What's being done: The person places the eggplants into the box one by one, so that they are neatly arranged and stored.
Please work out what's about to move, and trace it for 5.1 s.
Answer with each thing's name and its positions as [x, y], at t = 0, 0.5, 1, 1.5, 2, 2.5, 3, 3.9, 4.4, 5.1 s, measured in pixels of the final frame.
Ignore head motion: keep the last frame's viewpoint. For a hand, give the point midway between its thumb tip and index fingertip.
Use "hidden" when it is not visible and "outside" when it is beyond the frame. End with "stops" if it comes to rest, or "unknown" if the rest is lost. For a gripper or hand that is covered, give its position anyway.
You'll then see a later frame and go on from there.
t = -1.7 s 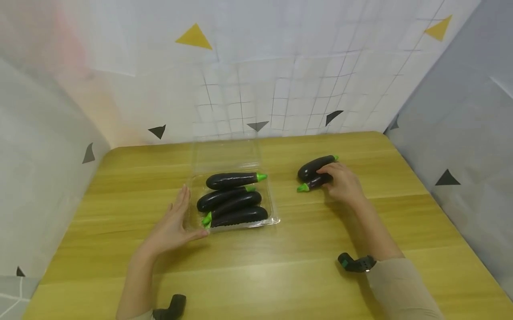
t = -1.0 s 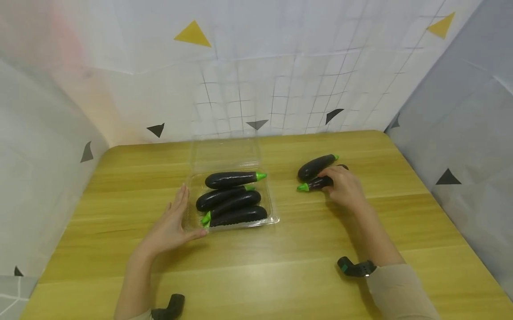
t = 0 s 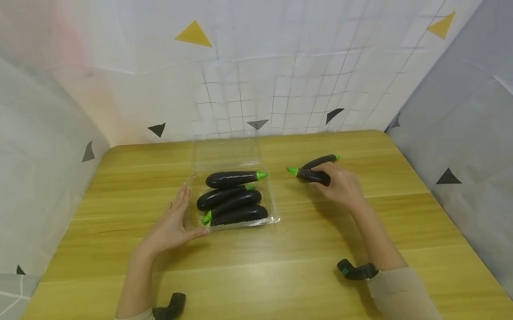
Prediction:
dark purple eggplant with green stem: [316, 177] [308, 174] [295, 177] [283, 179] [278, 180] [265, 183] [245, 189] [233, 194] stops
right hand: [318, 178] [310, 176] [298, 178] [286, 181] [280, 182] [269, 185] [249, 189] [239, 193] [242, 193] [250, 193]

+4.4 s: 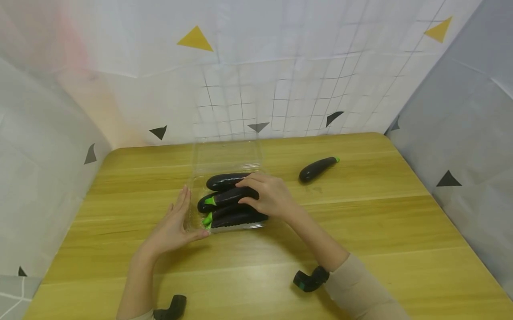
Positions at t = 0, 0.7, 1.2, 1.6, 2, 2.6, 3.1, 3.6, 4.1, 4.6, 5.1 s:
right hand: [243, 195] [251, 195] [252, 194] [256, 192] [266, 185] [281, 180] [292, 179] [302, 173] [319, 167] [322, 166] [321, 174]

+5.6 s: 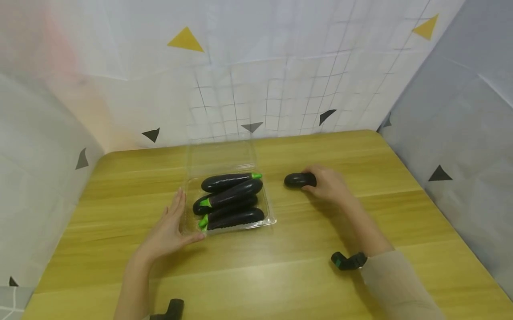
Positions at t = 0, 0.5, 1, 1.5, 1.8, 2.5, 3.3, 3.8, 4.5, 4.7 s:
dark purple eggplant with green stem: [307, 180] [305, 180] [305, 181] [303, 177] [299, 173] [263, 186] [238, 207] [229, 210] stops
right hand: [309, 181] [308, 181] [307, 182] [305, 179] [301, 175] [263, 188] [235, 209] [230, 211] [239, 207] [239, 207]

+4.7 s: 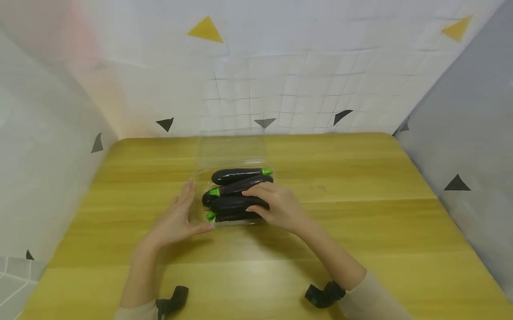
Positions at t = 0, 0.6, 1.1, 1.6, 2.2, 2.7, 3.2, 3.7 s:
right hand: [250, 203] [253, 206] [256, 206] [257, 206] [276, 186] [276, 165] [275, 158] [274, 157]

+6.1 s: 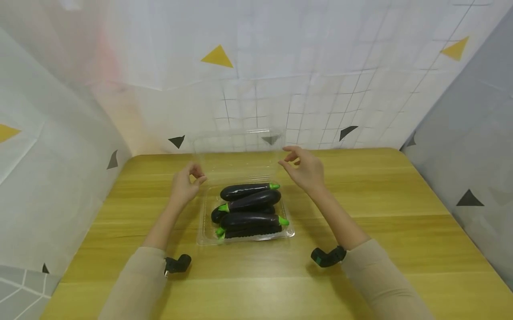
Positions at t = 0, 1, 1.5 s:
left hand: [209, 175] [200, 161] [200, 166]

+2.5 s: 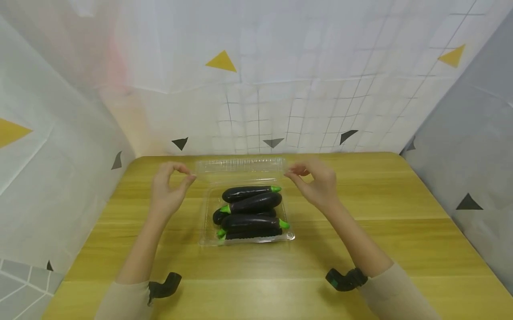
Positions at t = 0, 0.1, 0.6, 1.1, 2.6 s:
left hand: [197, 175] [197, 181] [201, 223] [207, 244] [195, 210]
right hand: [293, 172] [293, 179] [296, 212] [298, 238] [297, 239]

